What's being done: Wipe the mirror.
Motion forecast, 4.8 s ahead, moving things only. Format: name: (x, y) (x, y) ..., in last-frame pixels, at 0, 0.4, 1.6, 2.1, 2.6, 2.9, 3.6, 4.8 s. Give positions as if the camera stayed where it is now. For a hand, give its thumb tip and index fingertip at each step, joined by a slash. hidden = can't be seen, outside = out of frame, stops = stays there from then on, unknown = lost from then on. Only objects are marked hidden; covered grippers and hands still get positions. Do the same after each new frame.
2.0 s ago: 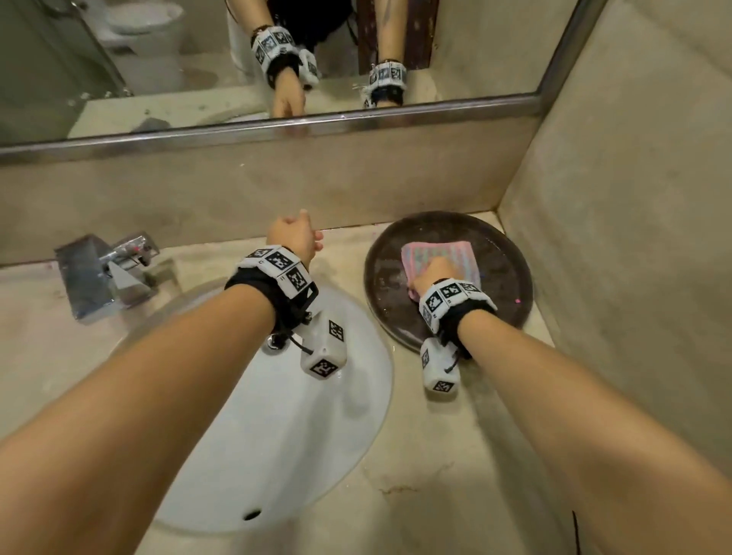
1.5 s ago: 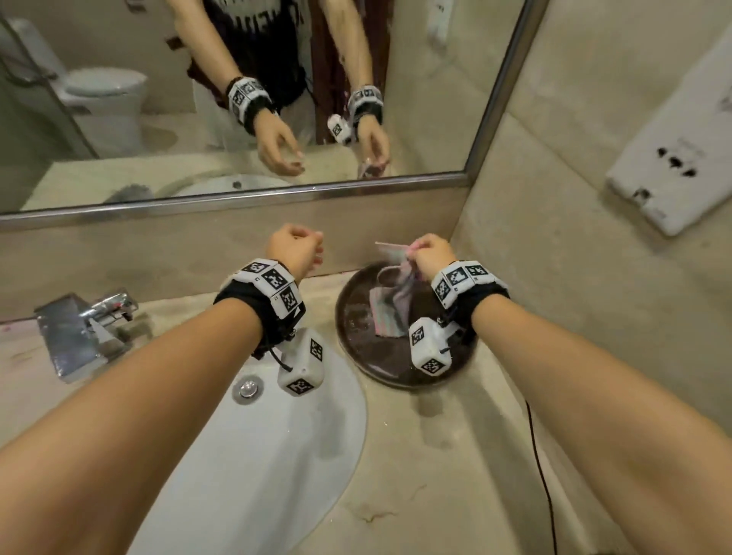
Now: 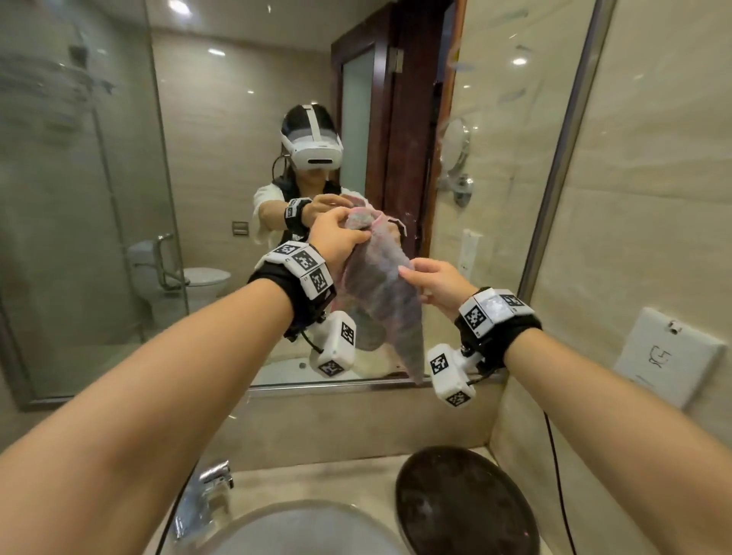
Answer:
pink and grey rag: (380, 286) (485, 228) hidden (535, 55) (524, 54) (479, 48) (534, 118) (460, 127)
left hand: (370, 232)/(361, 218) (384, 149)/(394, 108) (383, 135)/(375, 106) (381, 131)/(376, 110) (382, 123)/(383, 99) (379, 128)/(382, 102) (365, 162)/(368, 137) (369, 156)/(378, 134)
right hand: (397, 271)/(397, 276) (476, 169)/(488, 176) unknown

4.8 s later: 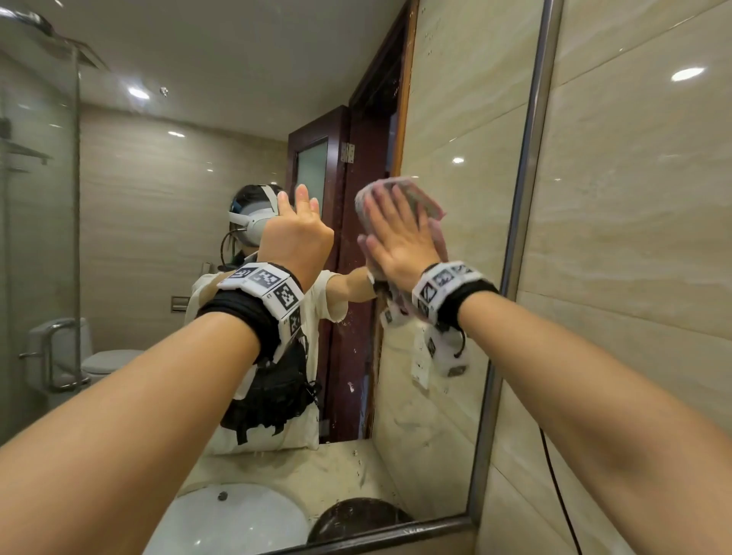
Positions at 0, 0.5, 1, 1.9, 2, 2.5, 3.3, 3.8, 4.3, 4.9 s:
pink and grey rag: (403, 227) (419, 240) (412, 278) (476, 332) (475, 338) (420, 269) (454, 333) (423, 364) (412, 344) (390, 404)
left hand: (297, 254)/(307, 230) (301, 246)/(305, 233) (332, 285)/(331, 242) (315, 295)/(314, 289) (313, 296)/(314, 292) (316, 278)/(313, 280) (328, 307)/(312, 266) (348, 311)/(316, 275) (343, 319)/(318, 270) (339, 319)/(317, 266)
right hand: (366, 235)/(368, 192) (377, 250)/(388, 205) (372, 298)/(382, 253) (431, 317)/(468, 290) (434, 326)/(466, 297) (373, 285)/(387, 239) (426, 313)/(455, 289) (373, 378)/(399, 331) (387, 337)/(405, 299) (370, 417)/(357, 385)

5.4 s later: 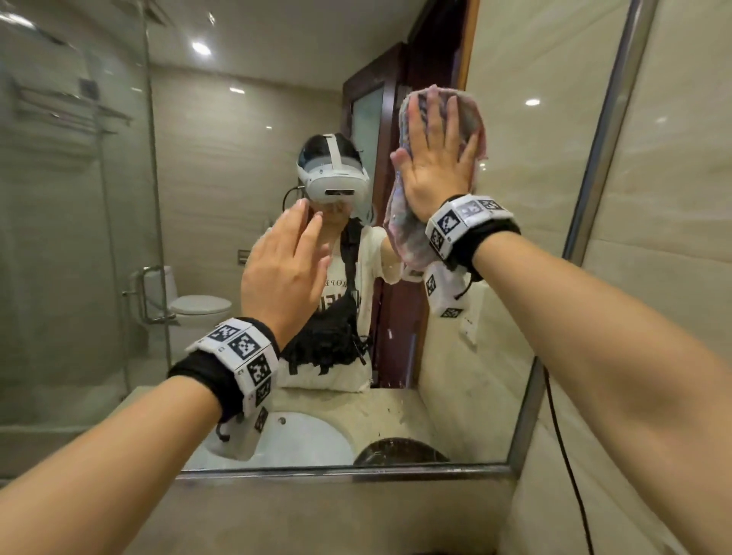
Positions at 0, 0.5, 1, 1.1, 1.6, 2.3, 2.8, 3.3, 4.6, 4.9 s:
pink and grey rag: (435, 163) (397, 392) (410, 430) (434, 413) (470, 454) (480, 492) (508, 320) (451, 126) (334, 443) (315, 441)
left hand: (324, 256)/(311, 218) (338, 343)/(337, 320) (364, 412)/(366, 394) (366, 414)/(369, 397) (393, 412)/(394, 399) (413, 417)/(415, 404) (393, 365)/(395, 352) (323, 166)/(316, 147) (238, 428)/(240, 411) (178, 450)/(181, 433)
right hand: (398, 149)/(413, 100) (380, 429)/(356, 388) (398, 454)/(374, 435) (416, 437)/(399, 410) (443, 445)/(476, 413) (471, 479)/(500, 452) (487, 306)/(508, 277) (422, 104)/(443, 55) (319, 485)/(289, 456) (298, 496)/(267, 465)

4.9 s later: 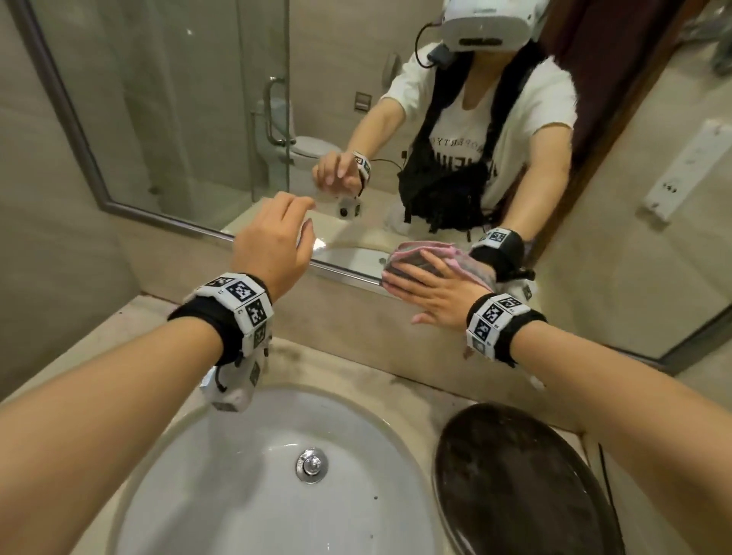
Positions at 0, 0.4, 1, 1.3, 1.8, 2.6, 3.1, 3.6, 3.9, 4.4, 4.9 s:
pink and grey rag: (435, 268) (385, 166) (276, 133) (231, 200) (165, 190) (139, 157) (163, 217) outside outside outside outside
left hand: (308, 222)/(310, 210) (251, 186)/(254, 175) (168, 140)/(172, 131) (108, 168)/(114, 160) (26, 165)/(39, 158) outside outside outside outside outside outside
right hand: (406, 312)/(382, 274) (341, 211)/(322, 168) (248, 175)/(223, 139) (207, 239)/(196, 214) (158, 241)/(138, 206) (126, 198)/(91, 166) (145, 254)/(133, 225) outside outside outside outside

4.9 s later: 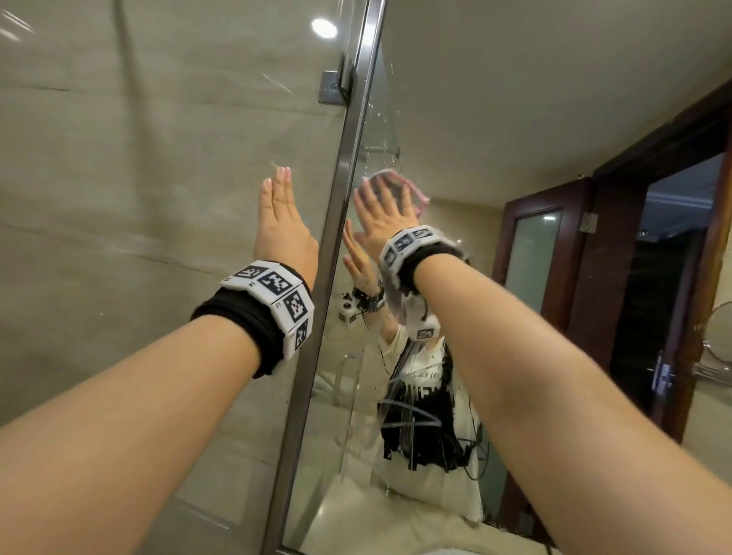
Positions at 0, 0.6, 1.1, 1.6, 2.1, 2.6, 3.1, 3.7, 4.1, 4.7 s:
pink and grey rag: (398, 223) (472, 240) (464, 272) (362, 286) (474, 320) (453, 327) (346, 346) (447, 374) (458, 392) (339, 411)
left hand: (308, 229)/(290, 187) (304, 232)/(289, 190) (329, 285)/(317, 227) (292, 321)/(279, 271) (291, 323)/(278, 271) (298, 333)/(284, 279) (278, 356)/(278, 303) (277, 362)/(271, 305) (299, 407)/(292, 356) (278, 459)/(275, 408)
right hand: (351, 235)/(356, 193) (453, 218)/(472, 181) (434, 252)/(455, 212) (332, 288)/(336, 246) (448, 308)/(458, 268) (423, 313)/(450, 277) (319, 344)/(327, 301) (417, 366)/(420, 326) (429, 374)/(454, 341) (308, 420)/(314, 376)

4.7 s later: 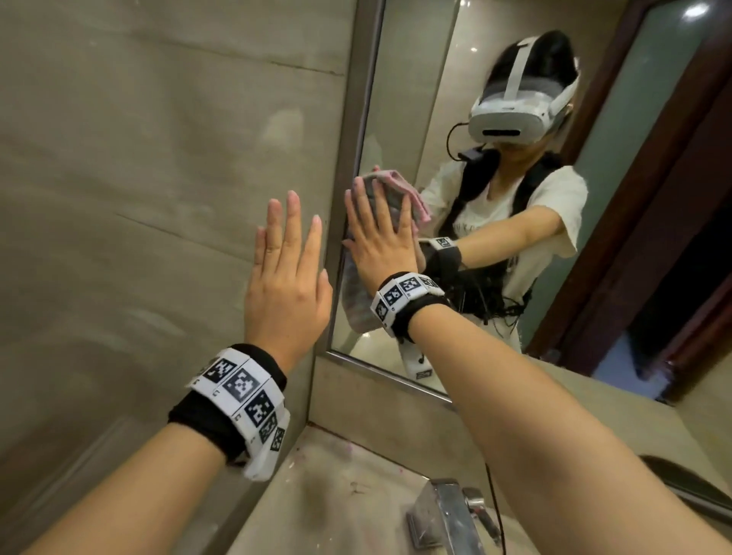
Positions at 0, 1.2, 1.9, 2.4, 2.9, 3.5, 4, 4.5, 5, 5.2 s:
pink and grey rag: (384, 231) (435, 288) (409, 329) (579, 383) (481, 368) (364, 328) (361, 359) (461, 399) (713, 517) outside
left hand: (317, 268)/(309, 214) (332, 298)/(325, 250) (350, 321)/(347, 277) (459, 350)/(462, 304) (374, 347)/(371, 305) (318, 359)/(316, 315) (308, 372)/(307, 329) (380, 390)/(389, 346) (635, 484)/(649, 436) outside
right hand: (350, 240)/(355, 191) (401, 293)/(408, 251) (394, 350)/(374, 315) (538, 383)/(544, 346) (452, 388)/(448, 352) (356, 355)/(334, 319) (347, 386)/(325, 355) (457, 428)/(431, 400) (713, 546)/(668, 488) outside

